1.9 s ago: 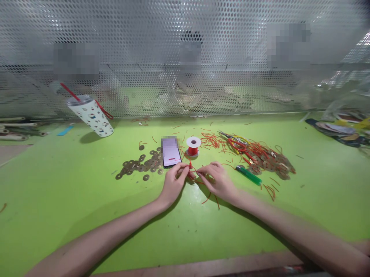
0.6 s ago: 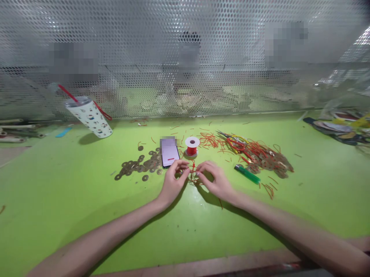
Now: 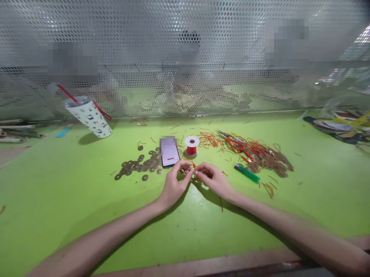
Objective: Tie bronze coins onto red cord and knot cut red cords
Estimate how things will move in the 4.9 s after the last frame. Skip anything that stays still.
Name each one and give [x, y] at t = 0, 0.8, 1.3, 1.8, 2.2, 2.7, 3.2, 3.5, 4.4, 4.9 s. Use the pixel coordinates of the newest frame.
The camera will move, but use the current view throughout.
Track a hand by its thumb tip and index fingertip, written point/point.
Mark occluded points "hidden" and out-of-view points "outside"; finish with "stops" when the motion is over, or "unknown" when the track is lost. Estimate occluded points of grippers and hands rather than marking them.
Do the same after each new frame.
left hand: [193, 171]/[192, 168] [191, 174]/[189, 177] [176, 162]/[178, 160] [195, 179]/[199, 168] [191, 173]/[194, 167] [191, 167]/[190, 168] [190, 169]/[189, 170] [191, 171]/[191, 172] [191, 168]/[191, 170] [191, 166]/[192, 169]
right hand: [194, 172]/[195, 174] [195, 173]/[196, 174] [198, 169]/[199, 172] [197, 174]/[196, 175] [197, 169]/[195, 170] [202, 162]/[201, 165] [202, 166]/[199, 164] [198, 172]/[195, 165] [200, 168]/[199, 171] [202, 166]/[201, 169]

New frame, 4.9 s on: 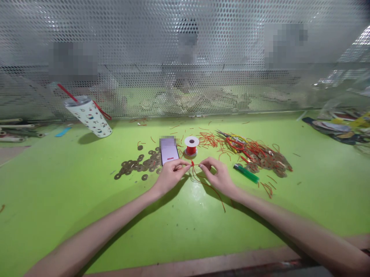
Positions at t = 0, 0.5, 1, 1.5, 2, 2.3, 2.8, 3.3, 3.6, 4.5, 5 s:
left hand: [191, 166]/[191, 169] [193, 169]/[192, 171] [196, 170]/[194, 171] [195, 167]/[193, 170] [189, 161]/[187, 166] [192, 163]/[189, 166] [191, 164]/[189, 166] [191, 168]/[189, 169] [189, 168]/[187, 168] [187, 169]/[184, 166] [202, 192]/[205, 185]
right hand: [201, 166]/[200, 169] [199, 166]/[199, 170] [201, 164]/[201, 169] [198, 172]/[197, 176] [183, 219]/[184, 218] [192, 191]/[191, 193] [187, 175]/[187, 169] [186, 176]/[187, 176] [186, 178]/[186, 174] [190, 166]/[194, 173] [192, 163]/[193, 170]

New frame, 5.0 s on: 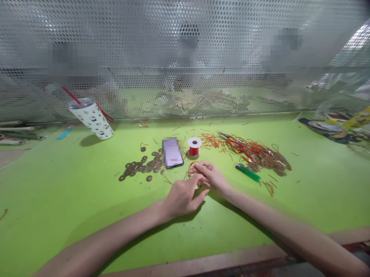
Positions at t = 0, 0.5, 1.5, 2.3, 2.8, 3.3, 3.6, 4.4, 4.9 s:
left hand: [206, 192]/[208, 185] [196, 177]/[198, 176] [194, 162]/[190, 165] [198, 169]/[194, 173] [196, 170]/[192, 174] [197, 172]/[191, 176] [197, 172]/[192, 176] [201, 180]/[193, 180] [197, 181]/[190, 181]
right hand: [195, 163]/[196, 170] [199, 159]/[200, 168] [197, 159]/[189, 171] [196, 168]/[196, 161] [197, 176]/[192, 171] [200, 169]/[200, 168] [217, 154]/[216, 150] [196, 166]/[196, 167] [196, 168]/[197, 169]

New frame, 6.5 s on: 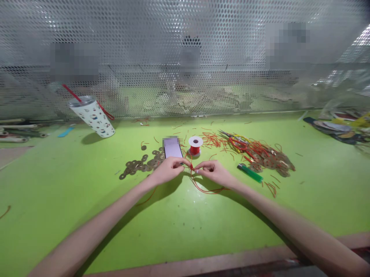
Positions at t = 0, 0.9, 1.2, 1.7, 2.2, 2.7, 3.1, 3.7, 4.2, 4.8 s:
left hand: [184, 169]/[191, 169] [181, 167]/[191, 167] [182, 166]/[191, 166] [187, 166]/[189, 167] [194, 163]/[191, 172] [197, 169]/[194, 172] [199, 172]/[197, 174] [200, 169]/[198, 174] stops
right hand: [195, 172]/[193, 173] [195, 171]/[192, 175] [195, 172]/[193, 176] [198, 164]/[196, 168] [198, 167]/[195, 169] [196, 169]/[195, 167] [196, 168]/[198, 167] [198, 165]/[195, 165] [195, 168]/[195, 168] [199, 164]/[196, 165]

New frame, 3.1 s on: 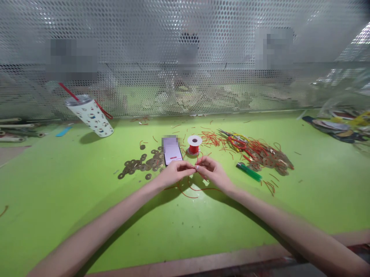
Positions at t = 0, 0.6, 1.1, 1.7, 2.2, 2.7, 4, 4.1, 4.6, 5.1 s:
red knotted cord: [196, 166] [195, 165] [195, 166] [195, 165] [190, 162] [192, 163] [198, 160] [199, 159] [192, 164] [190, 162]
left hand: [197, 171]/[196, 174] [199, 169]/[197, 173] [197, 170]/[193, 174] [199, 169]/[195, 175] [191, 161]/[189, 167] [193, 164]/[192, 167] [207, 198]/[208, 199] [204, 189]/[203, 191] [194, 166]/[198, 166] [193, 163]/[196, 167]

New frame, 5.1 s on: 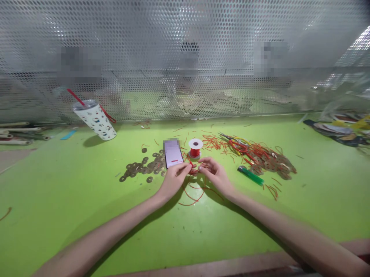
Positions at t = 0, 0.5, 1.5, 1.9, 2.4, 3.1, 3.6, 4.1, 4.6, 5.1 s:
left hand: [194, 166]/[198, 170] [195, 169]/[194, 169] [195, 172]/[192, 168] [192, 169]/[190, 167] [194, 170]/[191, 170] [193, 168]/[192, 170] [194, 169]/[192, 173] [195, 171]/[192, 173] [193, 170]/[189, 163] [193, 169]/[187, 161]
right hand: [199, 167]/[199, 163] [201, 163]/[201, 160] [194, 174]/[191, 171] [196, 171]/[194, 164] [194, 172]/[195, 172] [194, 173]/[198, 174] [195, 172]/[198, 173] [195, 174]/[195, 174] [195, 173]/[199, 177] [195, 169]/[195, 171]

